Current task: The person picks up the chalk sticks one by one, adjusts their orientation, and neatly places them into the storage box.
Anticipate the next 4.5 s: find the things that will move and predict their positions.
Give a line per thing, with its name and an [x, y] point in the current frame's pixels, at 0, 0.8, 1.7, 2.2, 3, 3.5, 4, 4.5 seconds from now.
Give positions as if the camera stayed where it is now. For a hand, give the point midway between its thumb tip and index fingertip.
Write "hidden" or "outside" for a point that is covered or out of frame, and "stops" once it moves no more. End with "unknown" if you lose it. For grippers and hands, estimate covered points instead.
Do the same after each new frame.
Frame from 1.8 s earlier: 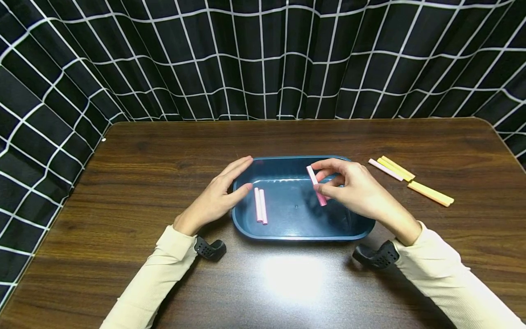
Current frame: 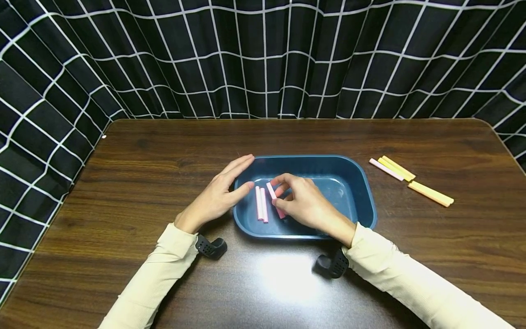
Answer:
right hand: [283, 190] [281, 195] [299, 182] [319, 172] [361, 160] [375, 162] [378, 166] [379, 169]

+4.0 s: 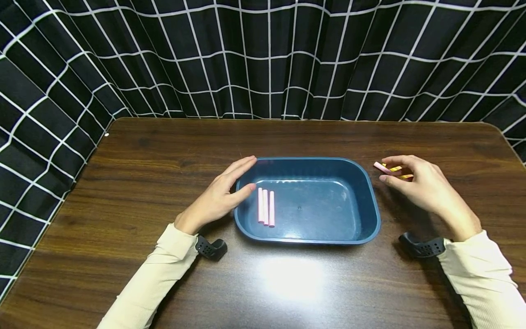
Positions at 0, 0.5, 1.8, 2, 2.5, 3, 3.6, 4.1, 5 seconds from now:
pink chalk stick: [388, 172] [392, 175] [392, 178] [392, 178] [389, 176] [386, 176] [374, 177] [358, 180] [323, 185]
right hand: [383, 169] [384, 173] [390, 173] [389, 172] [387, 170] [384, 170] [372, 171] [359, 171] [327, 176]

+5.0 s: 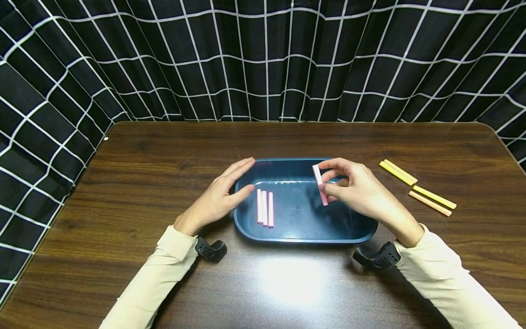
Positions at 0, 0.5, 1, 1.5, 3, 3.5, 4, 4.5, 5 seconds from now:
pink chalk stick: [321, 185] [305, 187] [293, 192] [286, 197] [274, 209] stops
right hand: [324, 176] [311, 180] [299, 184] [294, 188] [287, 195] [292, 186] [304, 180] [317, 177] [337, 174]

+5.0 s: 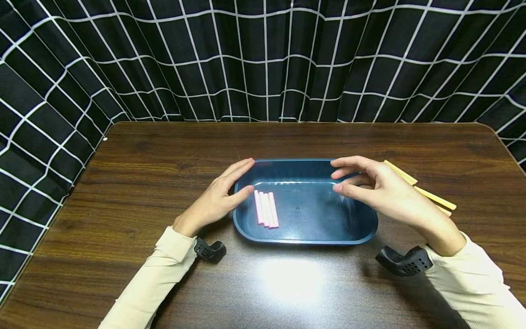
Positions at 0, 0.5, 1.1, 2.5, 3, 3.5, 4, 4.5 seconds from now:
orange chalk stick: [444, 211] [444, 211] [444, 211] [444, 211] [444, 211] [424, 204] [424, 208] [420, 205]
right hand: [337, 175] [357, 173] [376, 177] [407, 187] [408, 187] [410, 190] [412, 198] [408, 191]

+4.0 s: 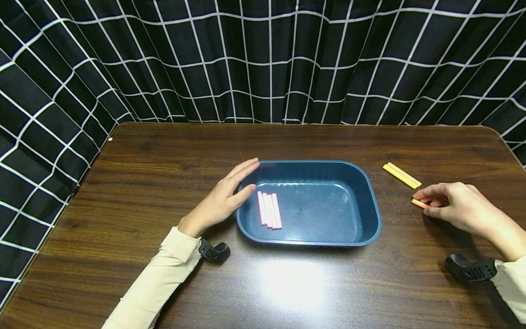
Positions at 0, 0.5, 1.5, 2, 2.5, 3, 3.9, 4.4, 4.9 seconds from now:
orange chalk stick: [431, 209] [426, 206] [415, 196] [406, 187] [390, 182] [374, 185] [342, 193] [326, 198] [311, 201]
right hand: [416, 200] [412, 193] [405, 184] [397, 175] [381, 171] [370, 170] [339, 179] [326, 184] [312, 188]

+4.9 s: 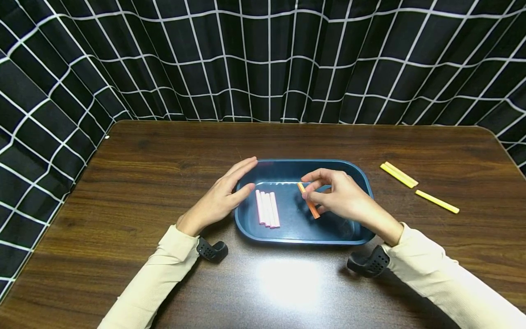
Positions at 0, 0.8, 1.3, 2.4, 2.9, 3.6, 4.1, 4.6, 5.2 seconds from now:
orange chalk stick: [309, 200] [293, 206] [289, 206] [280, 208] stops
right hand: [310, 187] [298, 191] [294, 191] [296, 189] [308, 183] [350, 174] [375, 170] [384, 169] [386, 168]

